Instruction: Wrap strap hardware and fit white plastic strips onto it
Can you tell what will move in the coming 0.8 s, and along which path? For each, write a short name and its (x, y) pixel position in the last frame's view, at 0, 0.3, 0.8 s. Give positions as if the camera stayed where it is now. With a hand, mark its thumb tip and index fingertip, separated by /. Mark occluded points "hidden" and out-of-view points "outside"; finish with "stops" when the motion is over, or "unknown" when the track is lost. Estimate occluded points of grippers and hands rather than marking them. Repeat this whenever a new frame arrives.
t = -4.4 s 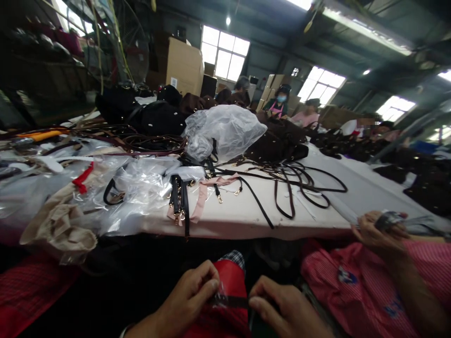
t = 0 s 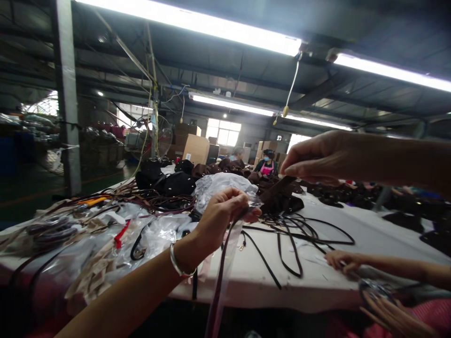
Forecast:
dark brown leather strap: (225, 251) (229, 250) (237, 255)
long clear plastic sleeve: (223, 272) (229, 265) (236, 267)
left hand: (250, 196)/(247, 204) (257, 185)/(258, 191) (265, 184)/(267, 192)
right hand: (286, 169)/(285, 178) (274, 172)/(272, 182) (267, 177)/(270, 181)

